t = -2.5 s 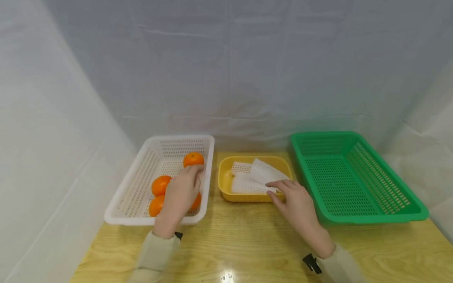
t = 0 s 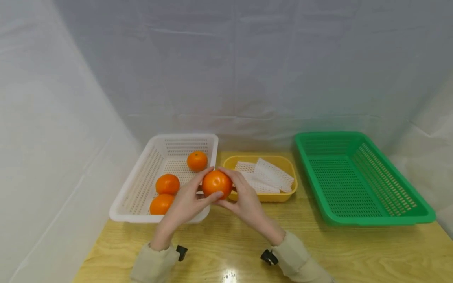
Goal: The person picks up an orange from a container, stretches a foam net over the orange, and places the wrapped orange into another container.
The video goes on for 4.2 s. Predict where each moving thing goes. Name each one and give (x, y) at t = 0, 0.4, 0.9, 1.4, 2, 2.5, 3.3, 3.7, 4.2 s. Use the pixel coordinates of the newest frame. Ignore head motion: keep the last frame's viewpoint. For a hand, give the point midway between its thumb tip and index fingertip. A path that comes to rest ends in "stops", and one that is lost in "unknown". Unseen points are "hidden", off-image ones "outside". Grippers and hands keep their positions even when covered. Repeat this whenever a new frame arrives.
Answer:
orange: (217, 185) (230, 184) (252, 197) (256, 214) (258, 219) (257, 222) stops
white foam net: (273, 175) (273, 175) (273, 175) (273, 175) (273, 175) (273, 175) (270, 172) (269, 172) (267, 164)
left hand: (213, 179) (224, 180) (247, 192) (252, 209) (253, 212) stops
right hand: (210, 184) (225, 183) (247, 196) (253, 211) (253, 216) (253, 218) (262, 178) (264, 178) (269, 166)

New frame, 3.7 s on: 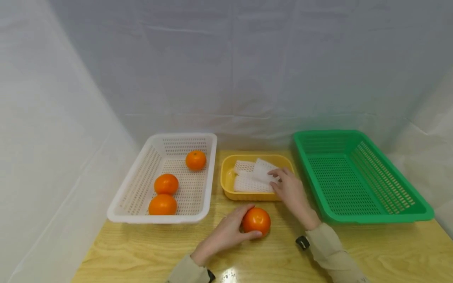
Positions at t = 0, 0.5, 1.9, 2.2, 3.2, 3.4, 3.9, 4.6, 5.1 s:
white foam net: (268, 171) (266, 163) (264, 170) (260, 173) (261, 193) (259, 194) (259, 190) (255, 213) (255, 221)
left hand: (251, 215) (251, 214) (241, 184) (240, 179) (252, 184) (249, 186) (247, 183) (239, 197) (236, 206)
right hand: (263, 177) (268, 165) (268, 175) (262, 179) (253, 189) (254, 187) (258, 183) (262, 200) (261, 207)

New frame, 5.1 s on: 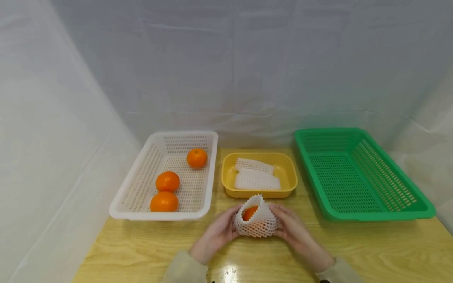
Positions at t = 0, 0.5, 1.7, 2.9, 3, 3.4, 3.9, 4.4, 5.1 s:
orange: (256, 221) (256, 222) (256, 211) (254, 204) (255, 203) (254, 202) (255, 204) (252, 199) (245, 196)
white foam net: (256, 219) (256, 222) (255, 211) (254, 205) (254, 204) (254, 203) (257, 206) (254, 201) (247, 198)
left hand: (237, 204) (238, 205) (239, 196) (241, 182) (242, 182) (241, 183) (244, 185) (240, 182) (232, 184)
right hand: (262, 204) (261, 209) (259, 197) (260, 188) (259, 189) (260, 187) (264, 186) (263, 186) (253, 194)

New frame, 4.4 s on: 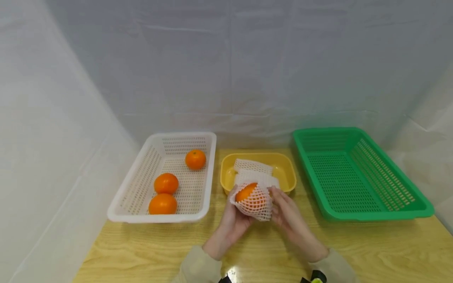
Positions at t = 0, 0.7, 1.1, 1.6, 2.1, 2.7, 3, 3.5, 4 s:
orange: (251, 200) (244, 197) (243, 196) (253, 198) (259, 192) (263, 196) (273, 191) (321, 171) (347, 173)
white foam net: (253, 202) (246, 199) (244, 198) (253, 199) (259, 193) (263, 196) (273, 191) (321, 172) (347, 174)
left hand: (239, 183) (231, 185) (232, 184) (239, 184) (240, 179) (244, 184) (247, 183) (229, 183) (192, 175)
right hand: (262, 187) (252, 195) (253, 191) (247, 195) (253, 189) (257, 193) (267, 187) (315, 166) (337, 168)

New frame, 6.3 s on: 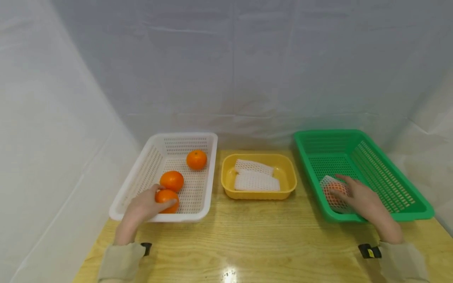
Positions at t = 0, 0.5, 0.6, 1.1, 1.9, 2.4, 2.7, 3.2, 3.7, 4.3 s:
orange: (166, 201) (165, 191) (166, 189) (180, 181) (236, 191) (247, 197) (252, 200) (259, 206) (258, 215) (257, 218)
left hand: (166, 193) (165, 182) (165, 180) (175, 173) (230, 182) (239, 186) (243, 188) (252, 202) (252, 211) (252, 213)
right hand: (323, 182) (313, 176) (307, 176) (274, 183) (238, 191) (241, 196) (246, 199) (254, 204) (252, 212) (251, 216)

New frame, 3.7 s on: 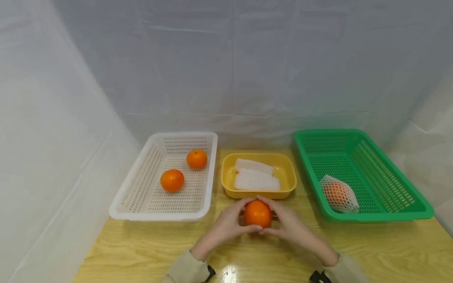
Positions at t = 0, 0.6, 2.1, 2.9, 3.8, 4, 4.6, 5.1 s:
white foam net: (258, 179) (258, 179) (258, 179) (256, 178) (260, 165) (262, 166) (265, 169) (257, 181)
left hand: (252, 210) (252, 212) (252, 215) (252, 214) (252, 213) (250, 206) (241, 185) (235, 180)
right hand: (252, 212) (251, 215) (259, 173) (255, 178) (263, 169) (264, 169) (263, 174) (254, 183)

